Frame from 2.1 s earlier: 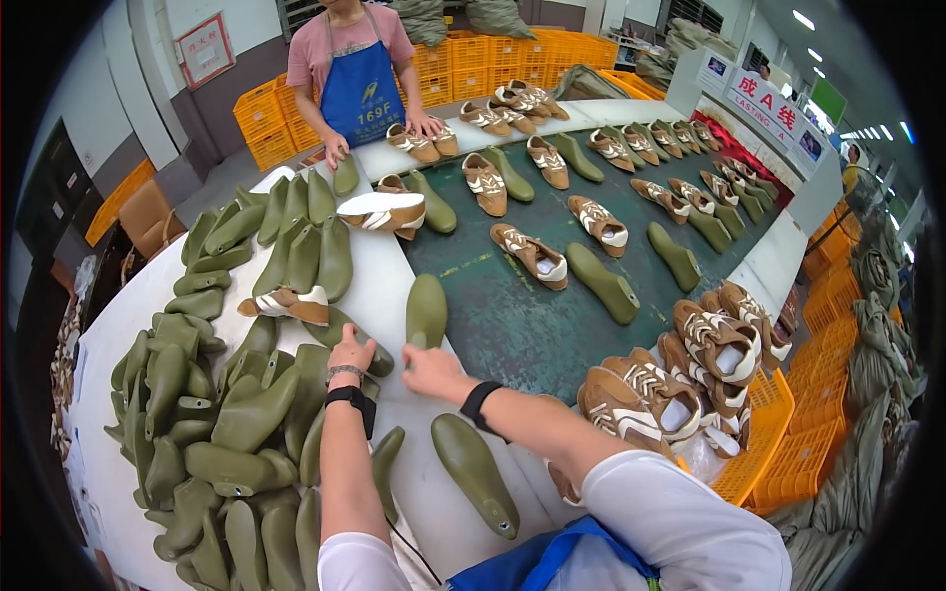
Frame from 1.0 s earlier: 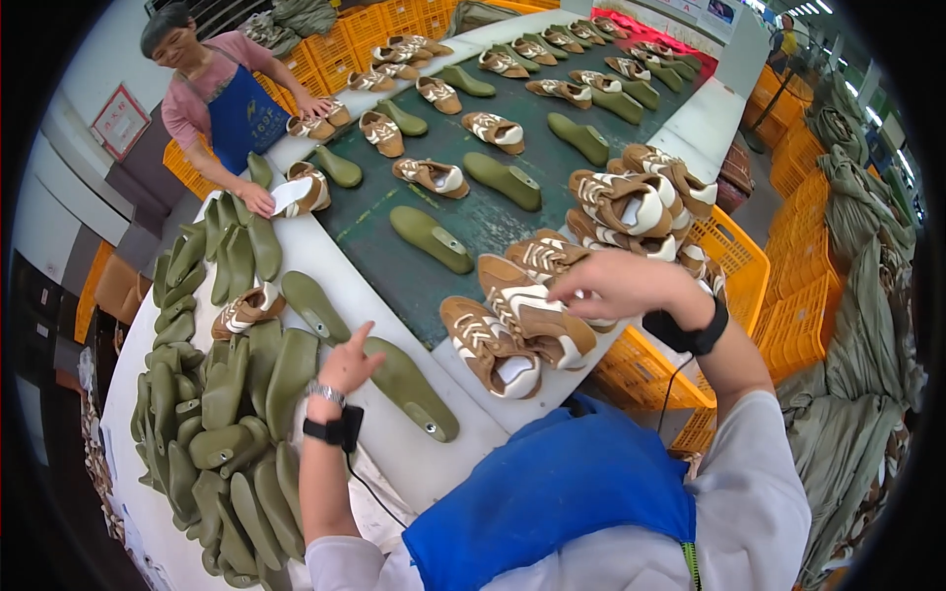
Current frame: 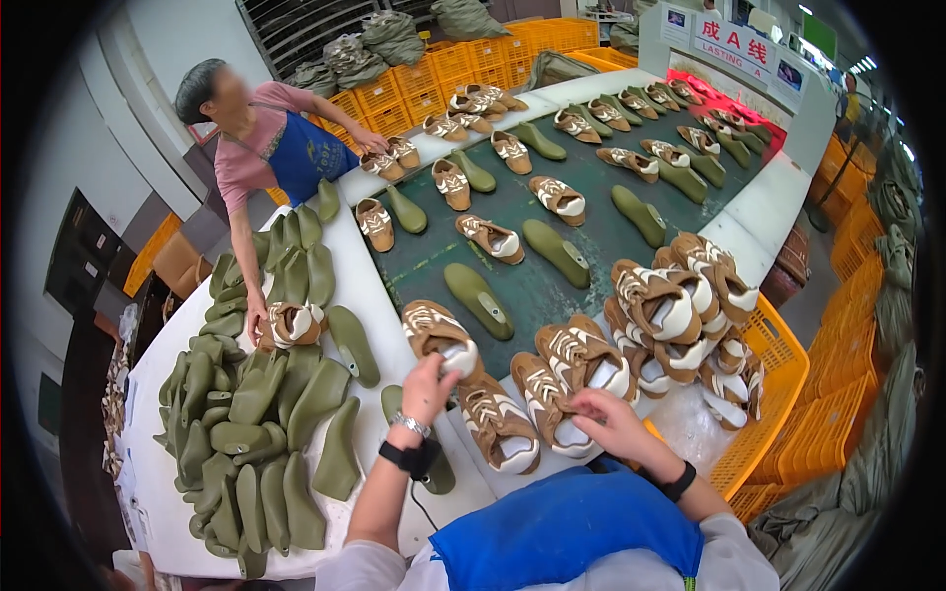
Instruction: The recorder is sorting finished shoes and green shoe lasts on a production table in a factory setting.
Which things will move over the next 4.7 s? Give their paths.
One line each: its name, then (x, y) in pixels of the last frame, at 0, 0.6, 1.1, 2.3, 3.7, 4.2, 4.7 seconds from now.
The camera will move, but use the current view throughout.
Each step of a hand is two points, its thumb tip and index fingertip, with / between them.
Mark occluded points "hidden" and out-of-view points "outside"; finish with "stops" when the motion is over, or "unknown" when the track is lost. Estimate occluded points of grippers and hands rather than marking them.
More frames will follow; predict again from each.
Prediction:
green shoe last: (418, 440) (418, 440) (431, 443) (453, 423) (460, 441) (463, 442) (444, 436)
green shoe last: (315, 402) (315, 402) (315, 402) hidden (310, 450) (409, 487) (378, 480)
brown and white sneaker: (440, 340) (425, 281) stops
left hand: (460, 373)/(446, 363) (432, 369)/(424, 346) (450, 457)/(423, 439) (333, 410)/(304, 390) (286, 442)/(271, 418) (409, 439)/(381, 412) (446, 502)/(406, 469)
right hand: (578, 422)/(576, 407) (602, 437)/(598, 427) (509, 477)/(494, 463) (448, 481)/(448, 470) (470, 487)/(460, 462) (473, 487)/(464, 463) (456, 483)/(442, 455)

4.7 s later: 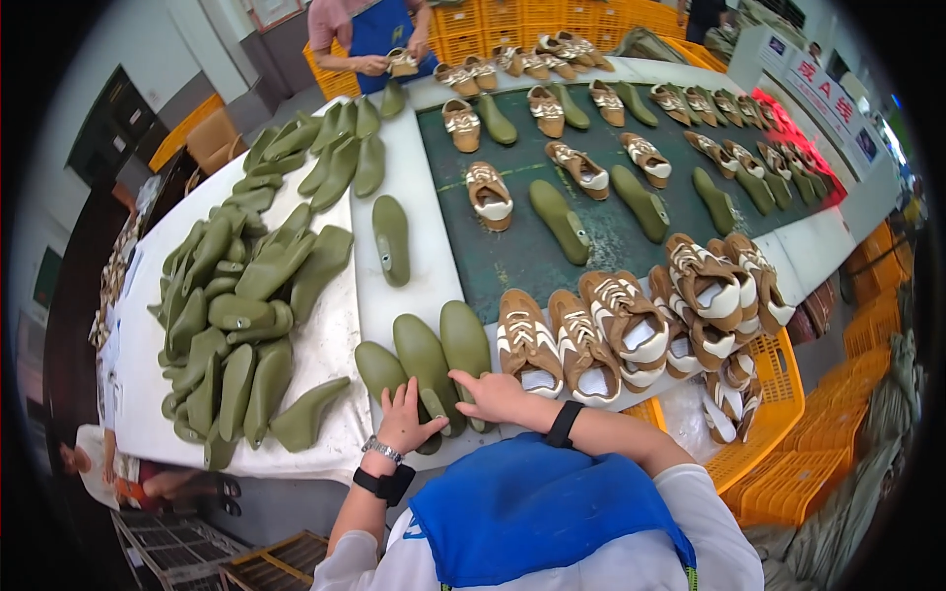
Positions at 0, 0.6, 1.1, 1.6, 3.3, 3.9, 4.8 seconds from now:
pair of brown sneakers: (724, 408) (724, 408) (724, 408) (717, 408) (671, 395) (574, 345) (631, 368)
left hand: (446, 424)/(415, 379) (505, 430)/(506, 385) (630, 430)/(663, 403) (644, 445)/(649, 429) (543, 373)/(568, 357) (556, 414)/(566, 390) (661, 468)/(671, 450)
right hand: (464, 406)/(457, 373) (632, 399)/(623, 393) (679, 457)/(673, 459) (717, 433)/(719, 443) (744, 425)/(749, 401) (586, 399)/(584, 376) (730, 387)/(737, 381)

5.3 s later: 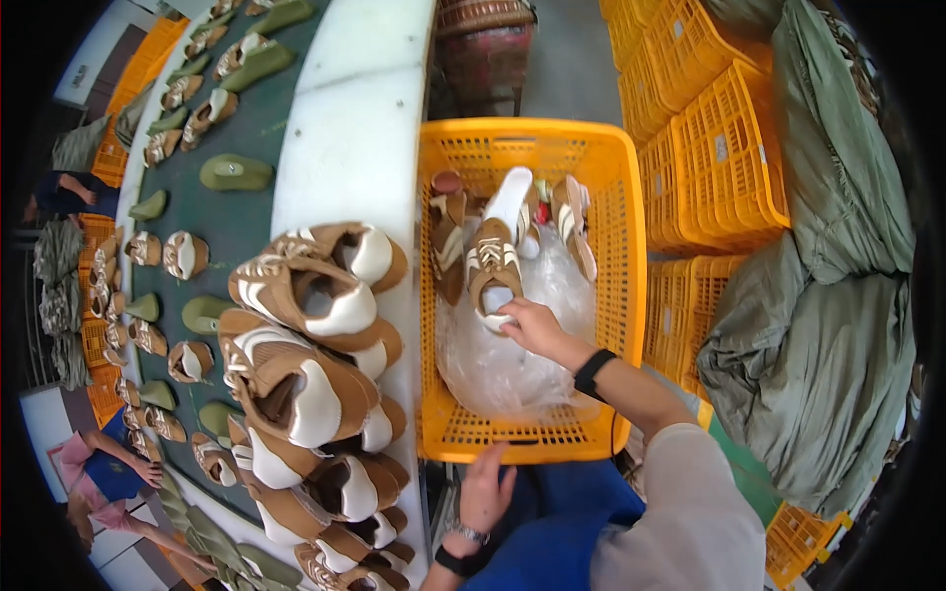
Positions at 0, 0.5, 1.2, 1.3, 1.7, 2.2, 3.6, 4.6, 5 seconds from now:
brown and white sneaker: (494, 273) (500, 427) (530, 466) (541, 482) (539, 453) (525, 442) (538, 434) (551, 436) (549, 426)
brown and white sneaker: (511, 204) (503, 216) (522, 352) (518, 383) (504, 418) (487, 411) (471, 405) (479, 448) (478, 453)
brown and white sneaker: hidden hidden (513, 234) (513, 234) (505, 238) (502, 306) hidden hidden hidden
brown and white sneaker: (448, 245) (448, 245) (448, 245) (448, 245) (448, 245) (448, 245) (523, 255) (522, 437) (526, 442)
left hand: (517, 469)/(506, 445) (528, 479)/(499, 463) (536, 466)/(493, 430) (547, 470)/(520, 442) (528, 481)/(509, 457) (486, 441)/(487, 427) (491, 448)/(500, 440) (489, 459)/(494, 448) (493, 471)/(487, 459)
right hand: (506, 329)/(503, 317) (525, 244)/(521, 235) (517, 282)/(511, 297) (490, 328)/(491, 345) (523, 248)/(532, 238) (502, 381)/(510, 357) (523, 307)/(528, 287) (556, 329)/(544, 333) (576, 245)/(575, 241)

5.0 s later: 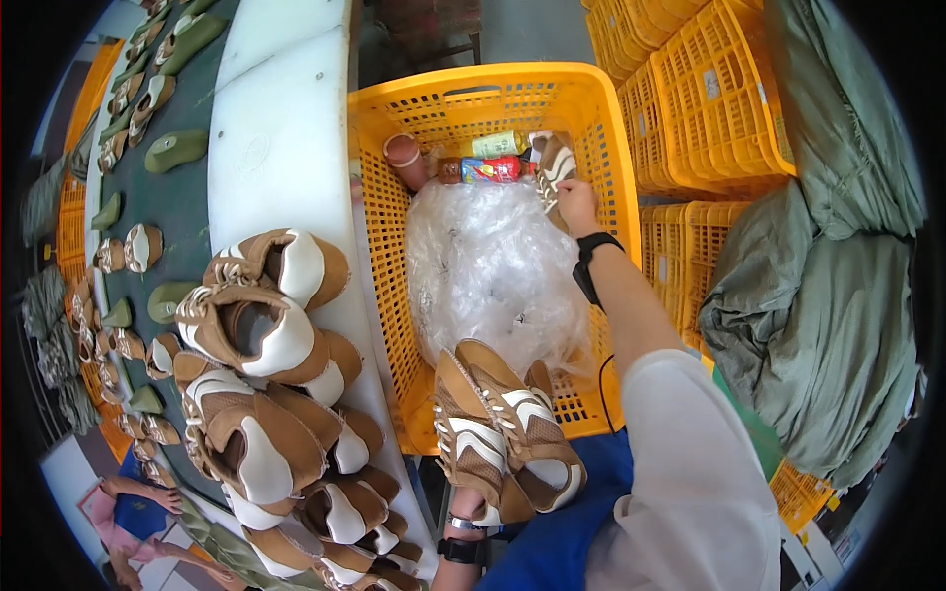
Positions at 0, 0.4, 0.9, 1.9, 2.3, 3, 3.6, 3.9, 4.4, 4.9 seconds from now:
brown and white sneaker: (544, 406) (503, 462) (405, 568) outside outside outside (272, 581) stops
brown and white sneaker: (470, 439) (494, 428) (269, 573) outside outside outside (248, 572) stops
brown and white sneaker: (520, 424) (571, 441) (333, 588) outside outside outside (229, 554) outside stops
brown and white sneaker: (554, 177) (626, 178) (767, 549) outside outside outside outside outside outside outside
left hand: (488, 458)/(482, 442) (502, 476)/(504, 451) (390, 590)/(381, 570) outside outside (246, 590)/(244, 588) (271, 576)/(251, 568) outside outside outside
right hand: (562, 195)/(561, 190) (670, 249)/(660, 193) outside outside outside outside outside outside outside outside

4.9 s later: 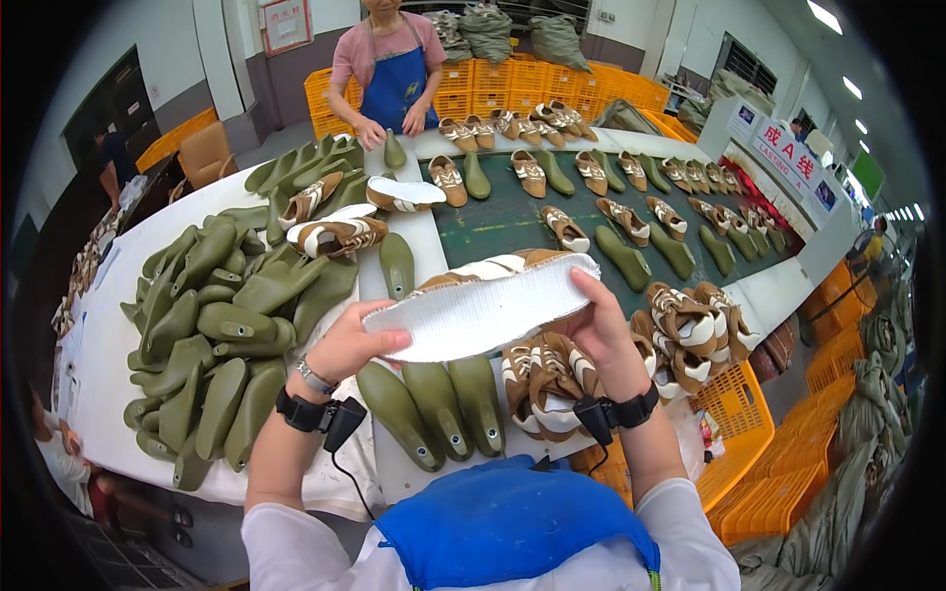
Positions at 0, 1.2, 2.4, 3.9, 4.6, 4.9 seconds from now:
green shoe last: (476, 402) (476, 402) (476, 402) (543, 256) (561, 257) (561, 257)
brown and white sneaker: (480, 306) (573, 322) (472, 251) (472, 251) (492, 243) (517, 239)
left hand: (403, 332)/(411, 308) (440, 422)/(434, 390) (437, 449)/(424, 418) unknown
right hand: (573, 271)/(552, 266) (588, 347)/(618, 297) (477, 324)/(470, 315) (555, 283)/(547, 275) (507, 269)/(508, 257) (559, 307)/(551, 298)

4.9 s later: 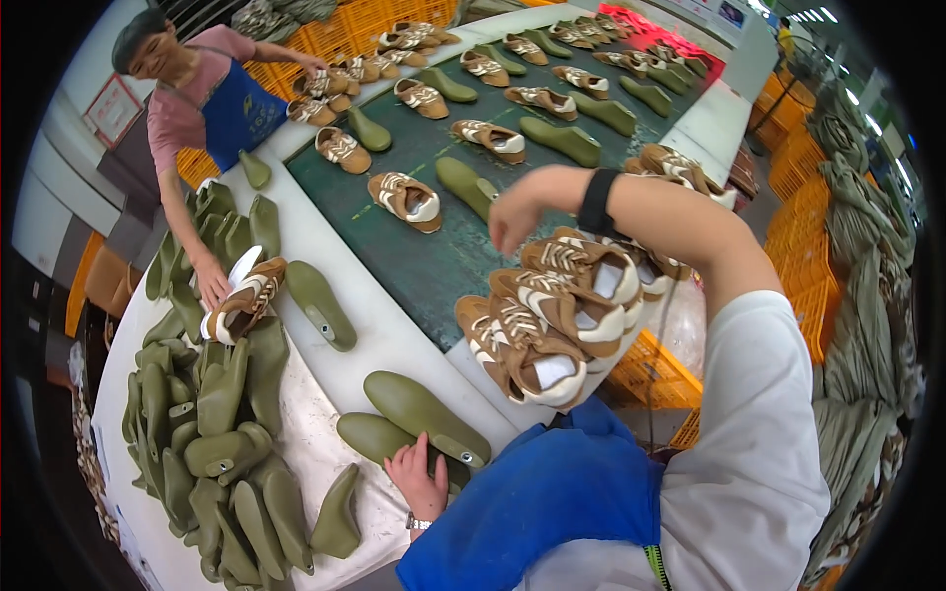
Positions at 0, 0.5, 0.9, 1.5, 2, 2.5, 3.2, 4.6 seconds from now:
green shoe last: (426, 417) (426, 417) (426, 417) (426, 417) (426, 417) (426, 417) (426, 417) (388, 283)
green shoe last: (337, 513) (337, 513) (337, 513) (337, 513) (337, 513) (341, 484) (359, 453) (346, 448)
pair of brown sneakers: (529, 340) (529, 340) (546, 332) (568, 349) stops
left hand: (443, 462)/(426, 438) (500, 425)/(474, 389) (542, 372)/(510, 344) (453, 423)/(410, 420) (439, 440)/(410, 448) (354, 512)/(315, 492) (346, 461)/(329, 448) (434, 454)/(408, 440)
right hand: (505, 261)/(492, 250) (577, 303)/(572, 268) (620, 305)/(610, 275) (620, 339)/(604, 314) (613, 376)/(594, 356) (454, 469)/(428, 437) (414, 466)/(416, 429) (398, 266)/(409, 266)

